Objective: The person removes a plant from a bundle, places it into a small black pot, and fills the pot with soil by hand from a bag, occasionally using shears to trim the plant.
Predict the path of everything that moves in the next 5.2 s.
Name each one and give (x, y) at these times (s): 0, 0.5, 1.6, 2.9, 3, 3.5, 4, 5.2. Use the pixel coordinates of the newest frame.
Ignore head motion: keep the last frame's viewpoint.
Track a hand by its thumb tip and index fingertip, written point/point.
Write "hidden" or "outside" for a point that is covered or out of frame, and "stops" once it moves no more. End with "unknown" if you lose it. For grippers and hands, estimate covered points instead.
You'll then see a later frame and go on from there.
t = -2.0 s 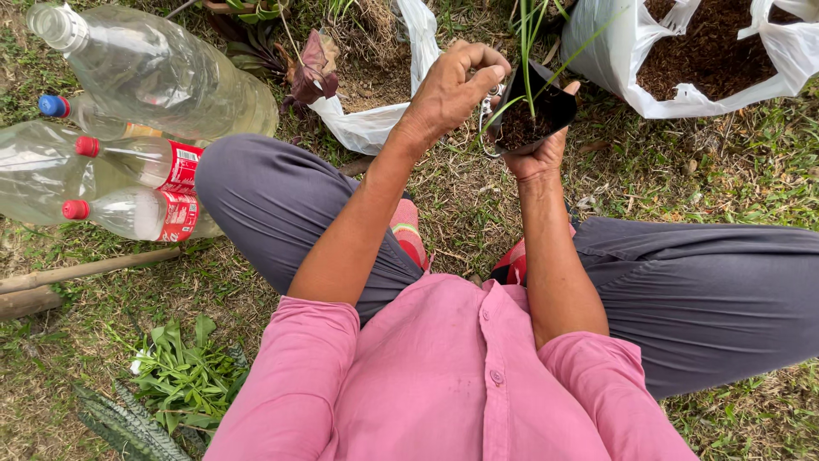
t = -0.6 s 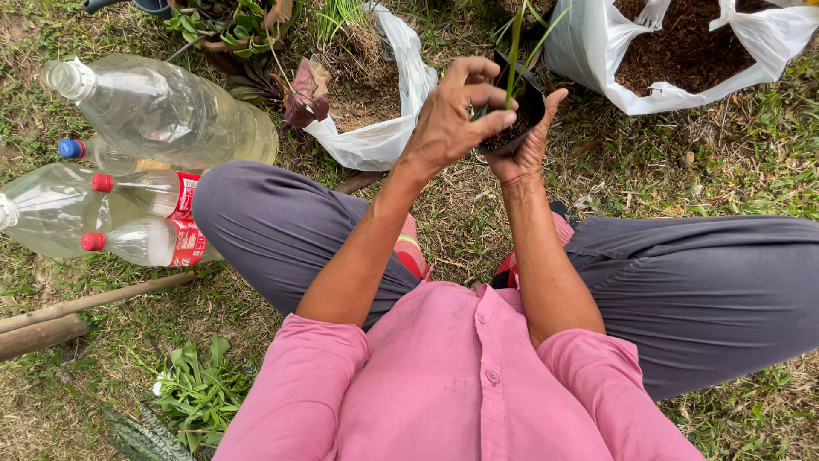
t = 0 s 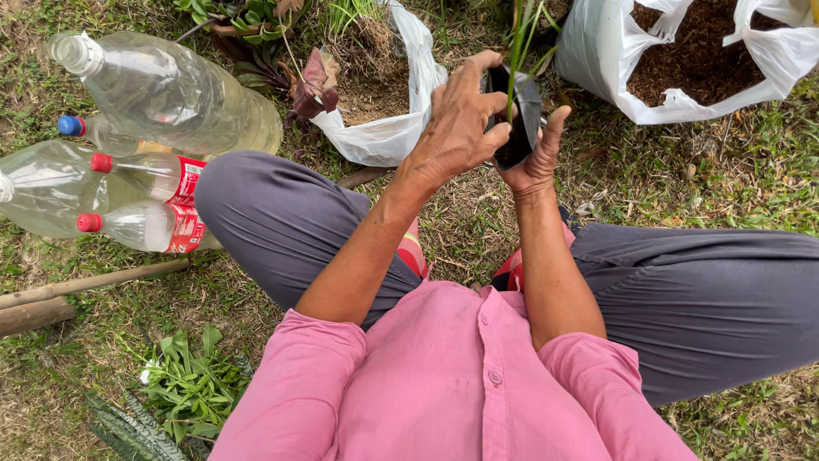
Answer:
small black pot with green seedling: (514, 118) (518, 111) (526, 111) (514, 120) (513, 123) (521, 119) (522, 116) (499, 94)
left hand: (506, 135)/(508, 118) (513, 149)/(516, 140) (498, 150)/(501, 124) (508, 132)/(511, 106) (508, 130)/(511, 109) (496, 133)/(496, 108) (496, 117)/(502, 105) (368, 70)/(382, 65)
right hand: (569, 110)/(511, 89) (567, 105)/(516, 87) (577, 101)/(524, 85) (562, 102)/(508, 94) (561, 102)/(509, 93) (570, 99)/(521, 88) (573, 101)/(522, 88) (552, 75)/(487, 66)

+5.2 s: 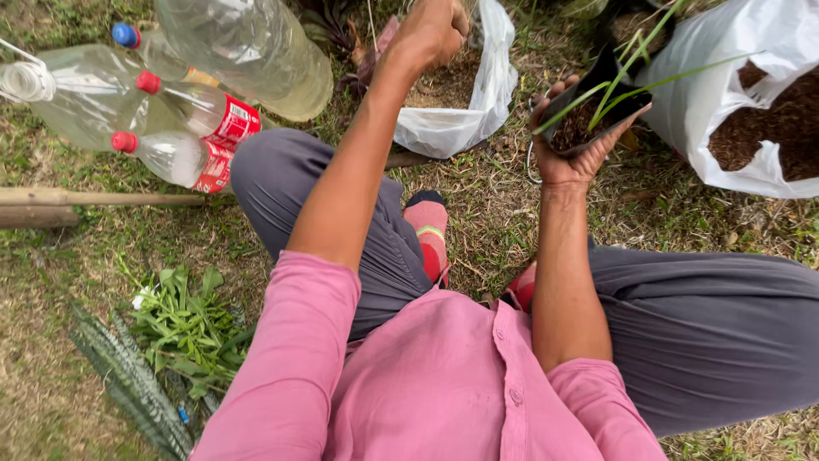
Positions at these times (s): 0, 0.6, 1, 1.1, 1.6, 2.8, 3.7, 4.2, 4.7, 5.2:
small black pot with green seedling: (589, 113) (577, 89) (566, 92) (566, 90) (556, 90) (550, 92) (550, 98) (559, 96) (555, 100) (552, 93)
left hand: (447, 41)/(463, 39) (479, 119)/(476, 117) (475, 124)/(486, 128) (464, 117)/(478, 111) (438, 129)/(441, 114) (422, 104)/(430, 109) (460, 92)/(466, 69) (458, 102)/(461, 95) (471, 95)/(467, 78) (478, 83)/(475, 59)
right hand: (654, 109)/(587, 79) (620, 88)/(578, 60) (610, 86)/(564, 65) (608, 86)/(561, 63) (597, 86)/(553, 62) (601, 82)/(550, 59) (596, 86)/(549, 65) (614, 80)/(561, 57) (606, 84)/(552, 64) (606, 78)/(549, 60)

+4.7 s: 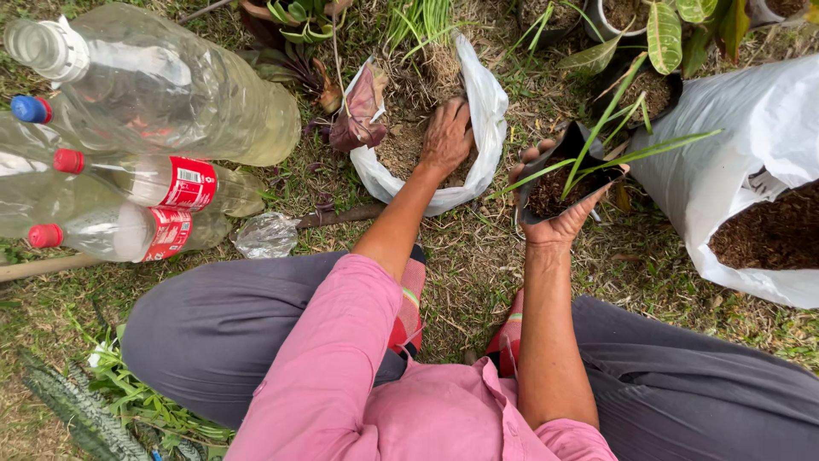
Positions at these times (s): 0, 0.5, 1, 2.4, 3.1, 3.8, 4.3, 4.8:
small black pot with green seedling: (566, 181) (563, 171) (558, 164) (523, 159) (508, 152) (519, 153) (522, 150) (534, 167)
left hand: (470, 127)/(467, 107) (479, 116)/(478, 89) (477, 119)/(481, 99) (395, 66)/(403, 83) (468, 60)/(487, 64) (491, 82)/(500, 115) (531, 124)/(511, 139) (482, 200)/(481, 193)
right hand: (627, 174)/(567, 138) (627, 166)/(563, 131) (623, 156)/(556, 124) (588, 162)/(537, 121) (570, 154)/(519, 99) (575, 160)/(534, 105) (571, 150)/(532, 109) (594, 158)/(542, 115)

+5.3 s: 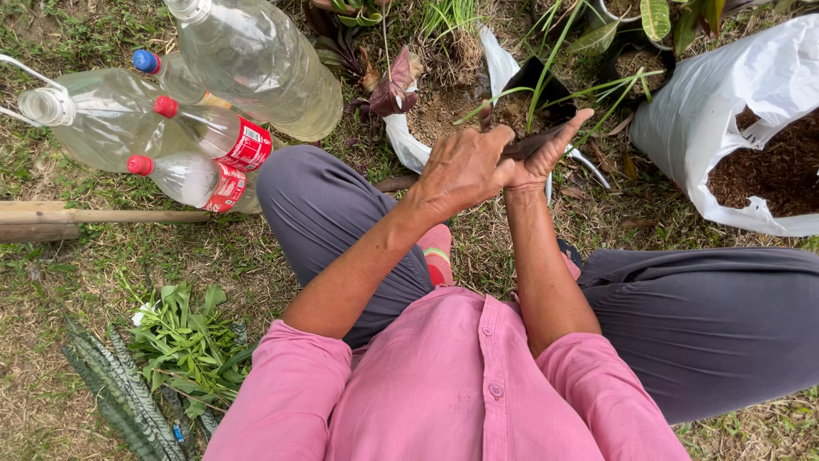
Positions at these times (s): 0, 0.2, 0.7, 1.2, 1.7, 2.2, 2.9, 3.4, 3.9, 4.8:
small black pot with green seedling: (531, 115) (520, 117) (524, 123) (525, 128) (523, 124) (533, 121) (523, 127) (574, 132) (583, 129) (554, 129)
left hand: (506, 156)/(501, 151) (532, 168)/(529, 161) (522, 183)/(516, 173) (512, 180)/(505, 164) (535, 186)/(536, 144) (510, 181)/(517, 137) (485, 159)/(519, 107) (458, 122)/(471, 116) (478, 135)/(464, 112) (452, 98)/(452, 113)
right hand: (589, 116)/(537, 86) (592, 126)/(545, 95) (589, 135)/(539, 104) (592, 128)/(537, 98) (592, 132)/(536, 104) (596, 120)/(540, 92) (580, 110)/(523, 91) (634, 135)/(584, 105) (632, 134)/(580, 98) (610, 127)/(558, 97)

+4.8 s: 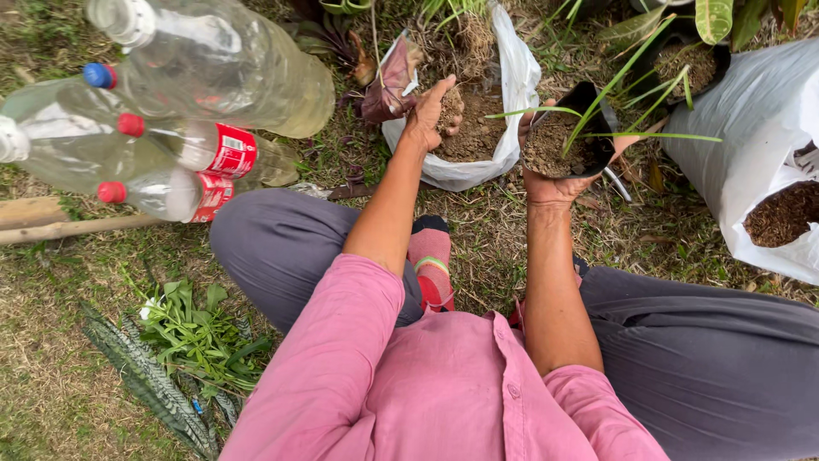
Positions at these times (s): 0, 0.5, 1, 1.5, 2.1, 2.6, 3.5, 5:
small black pot with green seedling: (568, 137) (507, 104) (497, 104) (492, 106) (494, 102) (515, 92) (556, 86) (629, 42)
left hand: (452, 75)/(453, 90) (415, 26)/(430, 37) (440, 33)/(467, 58) (449, 54)/(477, 89) (422, 39)/(454, 82) (477, 80)/(469, 54) (505, 58)/(492, 66) (614, 85)/(658, 54)
right hand: (637, 139)/(576, 98) (581, 105)/(524, 65) (555, 102)/(499, 69) (546, 100)/(508, 83) (555, 102)/(499, 63) (582, 106)/(527, 67) (578, 56)/(538, 42) outside

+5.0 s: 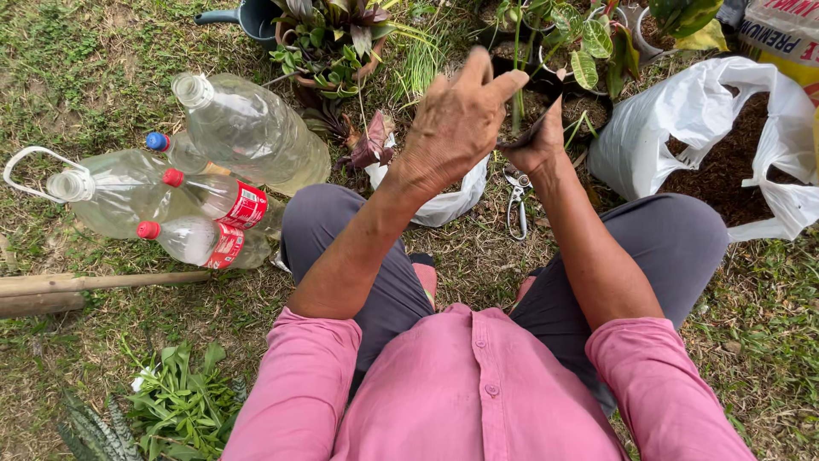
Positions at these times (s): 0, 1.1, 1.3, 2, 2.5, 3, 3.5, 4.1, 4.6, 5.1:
small black pot with green seedling: (525, 105) (524, 107) (525, 100) (509, 101) (508, 105) (515, 107) (516, 104) (509, 108) (498, 107) (512, 108)
left hand: (503, 99)/(521, 83) (490, 114)/(513, 82) (493, 123)/(513, 105) (510, 152)/(513, 95) (518, 154)/(509, 89) (483, 147)/(497, 130) (473, 129)/(480, 103) (468, 129)/(482, 121) (491, 142)/(498, 113) (463, 133)/(481, 117)
right hand: (565, 72)/(508, 75) (557, 78)/(498, 81) (563, 84)/(506, 81) (562, 73)/(508, 71) (553, 78)/(502, 75) (559, 81)/(505, 77) (556, 78)/(504, 75) (549, 83)/(494, 83) (541, 85)/(486, 91) (549, 84)/(501, 86)

